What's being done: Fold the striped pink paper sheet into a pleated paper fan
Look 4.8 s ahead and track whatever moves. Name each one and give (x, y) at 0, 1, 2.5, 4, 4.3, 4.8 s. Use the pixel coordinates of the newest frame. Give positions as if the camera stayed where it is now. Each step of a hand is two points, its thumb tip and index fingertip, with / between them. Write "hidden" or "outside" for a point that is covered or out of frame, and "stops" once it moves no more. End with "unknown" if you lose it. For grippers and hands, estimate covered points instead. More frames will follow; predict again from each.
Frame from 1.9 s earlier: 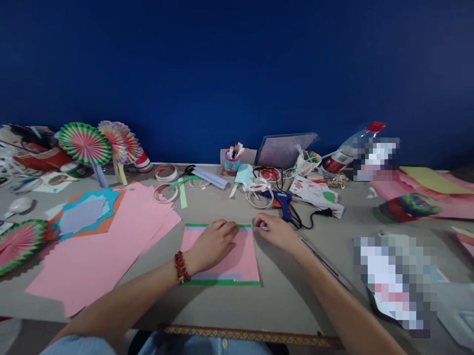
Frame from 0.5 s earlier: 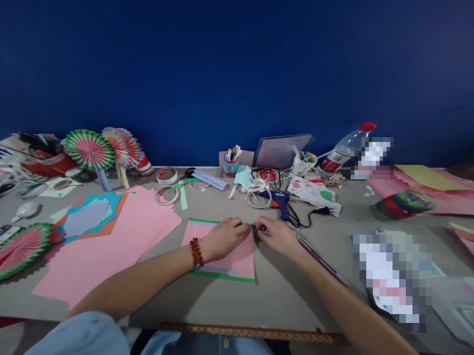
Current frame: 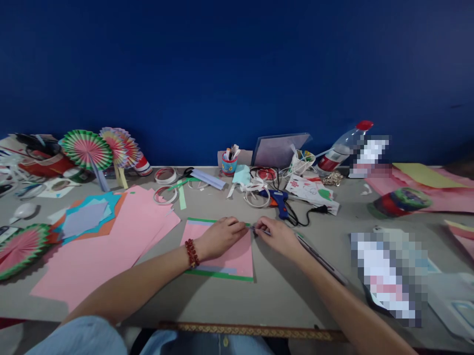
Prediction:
pink paper sheet with green and lavender stripes: (217, 250) (213, 251) (203, 253) stops
small lavender paper strip: (261, 230) (264, 228) (227, 270) (228, 275) stops
left hand: (239, 238)/(247, 231) (235, 245)/(243, 235) (204, 280)/(216, 278) (206, 281)/(219, 277) stops
right hand: (258, 231)/(257, 232) (265, 227)/(267, 230) (234, 268)/(226, 264) (235, 270)/(239, 277) stops

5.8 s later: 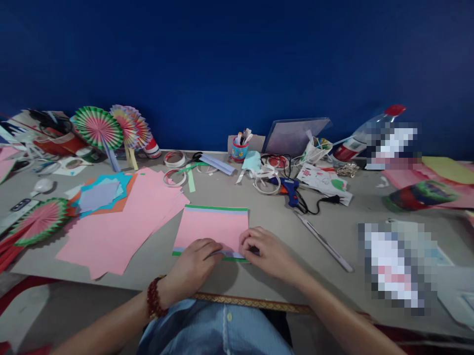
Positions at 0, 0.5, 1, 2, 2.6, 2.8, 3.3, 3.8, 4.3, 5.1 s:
small lavender paper strip: (238, 254) (238, 254) (239, 254) (257, 253) (258, 256) (259, 256) (259, 255) (259, 255) (263, 257) (262, 258)
left hand: (217, 259)/(226, 257) (215, 259)/(226, 255) (216, 261)/(227, 256) (220, 261)/(229, 255) (221, 261)/(229, 256) (220, 261)/(228, 256) (220, 264)/(224, 260) (223, 281)/(232, 255) (236, 281)/(242, 259) (232, 273)/(245, 256)
right hand: (243, 251)/(246, 256) (244, 251)/(246, 256) (244, 251)/(246, 255) (250, 252)/(255, 255) (250, 253)/(254, 254) (249, 253)/(254, 255) (250, 252)/(255, 255) (250, 253)/(256, 255) (254, 254)/(256, 256) (261, 255)/(260, 258)

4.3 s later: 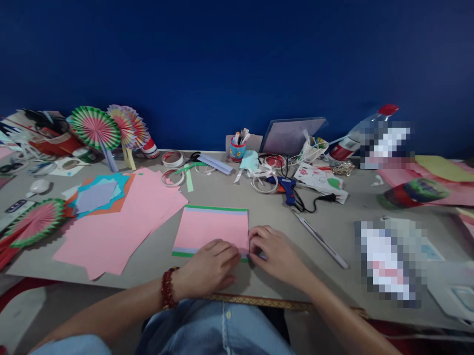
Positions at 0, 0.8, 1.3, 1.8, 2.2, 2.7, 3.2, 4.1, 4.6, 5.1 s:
pink paper sheet with green and lavender stripes: (213, 233) (213, 233) (213, 233) (213, 233) (213, 233) (214, 233) (212, 233) (214, 227) (213, 220) (211, 224)
small lavender paper strip: (260, 255) (259, 257) (264, 258) (264, 260) (261, 259) (285, 226) stops
left hand: (234, 279)/(239, 257) (229, 272)/(242, 255) (239, 263)/(248, 255) (239, 264)/(245, 257) (238, 263)/(247, 256) (228, 251)/(237, 250) (214, 250)/(223, 245) (206, 243)/(223, 237) (215, 216)/(224, 202) (207, 197)/(215, 184)
right hand: (252, 253)/(253, 254) (258, 254)/(258, 257) (261, 255)/(259, 256) (260, 256)/(259, 260) (267, 257)/(266, 264) (283, 230)/(276, 224) (248, 251)/(240, 228) (254, 242)/(240, 237) (232, 256)/(230, 253) (230, 254)/(224, 252)

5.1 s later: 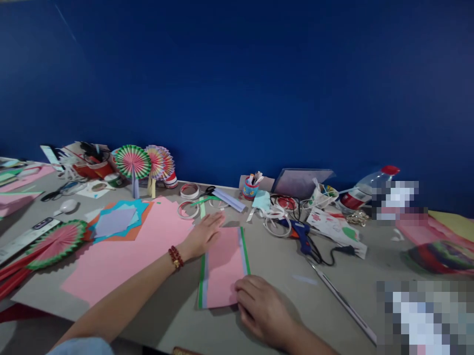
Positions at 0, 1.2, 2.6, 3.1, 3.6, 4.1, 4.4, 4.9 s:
pink paper sheet with green and lavender stripes: (224, 265) (225, 265) (233, 255) stops
left hand: (221, 233)/(230, 221) (242, 256)/(245, 239) (210, 283)/(210, 288) (208, 280)/(207, 286) (207, 278)/(207, 284) (206, 280)/(207, 281) (205, 280)/(206, 283) (202, 280)/(204, 283)
right hand: (242, 306)/(236, 303) (245, 300)/(240, 304) (257, 293)/(256, 298) (258, 290)/(259, 298) (260, 287)/(261, 294) stops

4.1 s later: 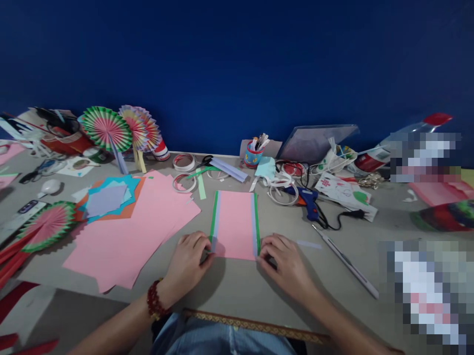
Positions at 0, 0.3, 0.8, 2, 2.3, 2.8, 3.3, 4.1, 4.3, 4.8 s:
left hand: (208, 251)/(209, 252) (207, 251)/(208, 254) (205, 251)/(206, 254) (206, 249)/(208, 253) (205, 250)/(207, 254) (205, 249)/(207, 253) (205, 249)/(207, 253) (203, 249)/(207, 246) (199, 253)/(221, 245) (198, 255)/(232, 253)
right hand: (262, 254)/(263, 260) (262, 254)/(263, 260) (262, 254)/(264, 260) (262, 255)/(263, 260) (263, 255)/(264, 261) (262, 255)/(264, 261) (260, 257)/(264, 261) (266, 257)/(252, 253) (270, 261)/(244, 256) (262, 260)/(242, 260)

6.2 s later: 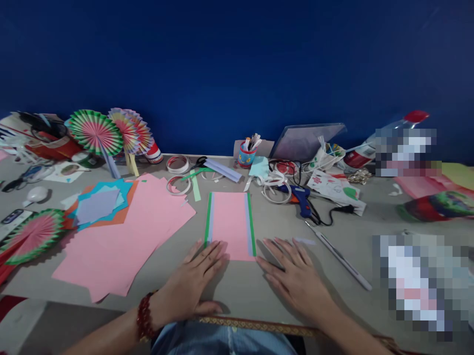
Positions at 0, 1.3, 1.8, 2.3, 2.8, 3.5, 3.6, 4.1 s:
pink paper sheet with green and lavender stripes: (230, 226) (226, 237) (230, 226) (235, 226) stops
left hand: (222, 313)/(229, 257) (209, 261)/(214, 254) (233, 253)/(241, 246) (225, 256)/(234, 251) (212, 254)/(215, 257) (213, 244)/(212, 250) stops
right hand: (272, 273)/(257, 260) (220, 278)/(216, 275) (255, 267)/(247, 259) (258, 259)/(250, 261) (259, 259)/(252, 260) (245, 248)/(246, 252) (246, 246)/(247, 251) (252, 247)/(252, 251)

